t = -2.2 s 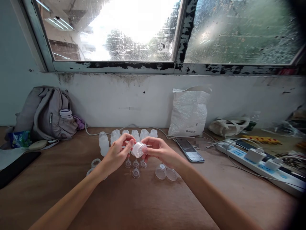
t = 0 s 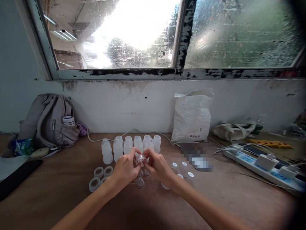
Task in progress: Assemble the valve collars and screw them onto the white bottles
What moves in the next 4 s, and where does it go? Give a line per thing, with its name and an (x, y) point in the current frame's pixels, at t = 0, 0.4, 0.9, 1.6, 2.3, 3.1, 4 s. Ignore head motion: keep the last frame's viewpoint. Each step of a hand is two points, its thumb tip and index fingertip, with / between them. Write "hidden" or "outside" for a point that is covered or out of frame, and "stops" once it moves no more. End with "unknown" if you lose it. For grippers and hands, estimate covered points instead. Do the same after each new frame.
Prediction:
white screw collar: (142, 160) (142, 160) (142, 159) (142, 161) (140, 162) (142, 169) (142, 167)
left hand: (140, 161)/(141, 155) (139, 161)/(141, 155) (140, 161)/(141, 156) (140, 161)/(143, 159) (136, 163)/(138, 159) (139, 161)/(140, 162) (145, 167)/(147, 163)
right hand: (146, 162)/(143, 158) (147, 162)/(143, 157) (147, 162)/(144, 159) (147, 162)/(146, 160) (143, 168)/(140, 164) (144, 154)/(144, 161) (160, 141)/(158, 139)

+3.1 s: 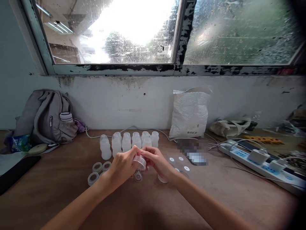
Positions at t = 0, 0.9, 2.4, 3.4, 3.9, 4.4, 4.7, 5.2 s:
white screw collar: (139, 163) (139, 162) (151, 193) (147, 188) (150, 179) (160, 179) (158, 186) (152, 182)
clear silicone valve nipple: (140, 159) (139, 159) (152, 190) (147, 180) (151, 175) (164, 175) (163, 185) (158, 184)
white plastic bottle: (154, 140) (154, 140) (152, 200) (149, 209) (150, 196) (153, 196) (145, 187) (138, 180)
left hand: (136, 156)/(138, 157) (143, 161)/(144, 158) (154, 192)/(154, 181) (157, 195)/(145, 173) (163, 204)/(154, 174) (161, 202)/(154, 184) (145, 189)/(142, 175) (132, 179)/(134, 169)
right hand: (142, 149)/(141, 156) (157, 137)/(156, 135) (146, 206)/(146, 187) (159, 206)/(152, 190) (156, 191)/(153, 173) (162, 191)/(164, 177) (160, 186)/(162, 185) (161, 187)/(158, 180)

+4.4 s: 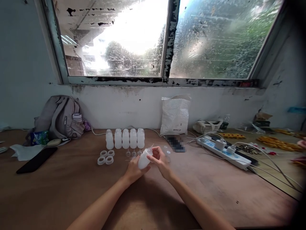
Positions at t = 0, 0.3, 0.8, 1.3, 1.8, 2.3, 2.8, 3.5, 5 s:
white screw collar: (148, 153) (147, 157) (144, 156) (145, 158) (151, 156) (153, 160) (140, 148) (132, 145) (148, 149)
clear silicone valve nipple: (151, 150) (150, 157) (148, 157) (148, 158) (153, 151) (153, 155) (141, 146) (132, 140) (152, 147)
white plastic bottle: (143, 161) (139, 158) (135, 154) (136, 157) (147, 169) (151, 174) (137, 159) (132, 155) (139, 154)
clear dome cap: (153, 157) (153, 157) (153, 157) (153, 157) (153, 157) (153, 157) (153, 157) (153, 157) (156, 147)
left hand: (149, 167)/(145, 159) (139, 161)/(137, 153) (131, 157)/(132, 150) (132, 159)/(134, 152) (150, 167)/(153, 171) (157, 180)/(157, 176) (143, 164)/(138, 151) (137, 154)/(134, 150) (137, 155)/(136, 152)
right hand: (148, 155)/(150, 150) (147, 154)/(149, 156) (148, 155)/(148, 155) (149, 153)/(154, 164) (151, 151)/(147, 151) (148, 155)/(147, 154) (135, 148)/(138, 145) (145, 150)/(144, 144) (160, 142)/(158, 143)

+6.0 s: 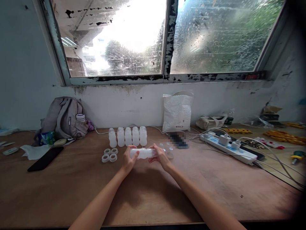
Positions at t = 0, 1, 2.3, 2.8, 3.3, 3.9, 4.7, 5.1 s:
white screw collar: (150, 153) (150, 160) (157, 160) (156, 160) (156, 164) (144, 159) stops
clear silicone valve nipple: (154, 153) (154, 161) hidden hidden hidden (148, 159) stops
white plastic bottle: (140, 153) (140, 158) (150, 165) (149, 164) (145, 163) (134, 157) stops
clear dome cap: (155, 153) (156, 161) (161, 160) (160, 159) (160, 165) (149, 159) stops
left hand: (137, 151)/(137, 149) (135, 150)/(136, 152) (148, 168)/(150, 166) (150, 169)/(151, 167) (139, 159)/(141, 160) (129, 149)/(131, 151) stops
right hand: (154, 145)/(149, 149) (154, 145)/(148, 154) (157, 145)/(154, 156) (162, 146)/(157, 156) (157, 151)/(157, 160) (143, 158)/(145, 153) (142, 163)/(146, 159) (142, 161)/(146, 156)

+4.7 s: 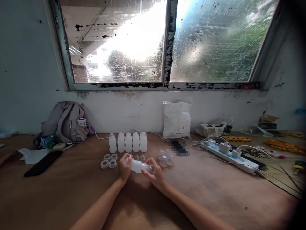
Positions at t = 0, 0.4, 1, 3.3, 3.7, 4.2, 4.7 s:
white screw collar: (145, 168) (146, 166) (148, 160) (150, 133) stops
clear silicone valve nipple: (149, 169) (150, 168) (152, 159) (150, 130) stops
white plastic bottle: (136, 165) (136, 164) (139, 162) (150, 140) stops
clear dome cap: (150, 169) (151, 168) (153, 159) (150, 130) stops
white screw collar: (113, 164) (113, 164) (113, 164) (113, 164) (114, 164) (135, 157) (134, 159)
left hand: (132, 156)/(134, 159) (131, 155)/(133, 158) (135, 156)/(137, 158) (139, 162)/(137, 155) (116, 164)/(114, 162) (137, 158)/(136, 153) (136, 161)/(136, 157)
right hand: (143, 169)/(147, 166) (143, 167)/(147, 163) (150, 158)/(149, 160) (151, 141)/(152, 133) (140, 167)/(139, 161) (139, 165)/(139, 162) (140, 163)/(139, 159)

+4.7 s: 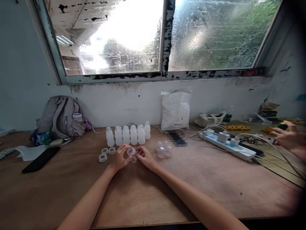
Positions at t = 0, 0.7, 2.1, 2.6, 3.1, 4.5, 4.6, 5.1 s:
white screw collar: (131, 151) (132, 158) hidden (137, 152) (135, 151) (135, 153) (135, 152) (134, 150)
clear silicone valve nipple: (134, 159) (134, 159) hidden (137, 150) (135, 148) (135, 152) (134, 150) (134, 148)
left hand: (132, 154)/(133, 150) (136, 161)/(136, 156) unknown

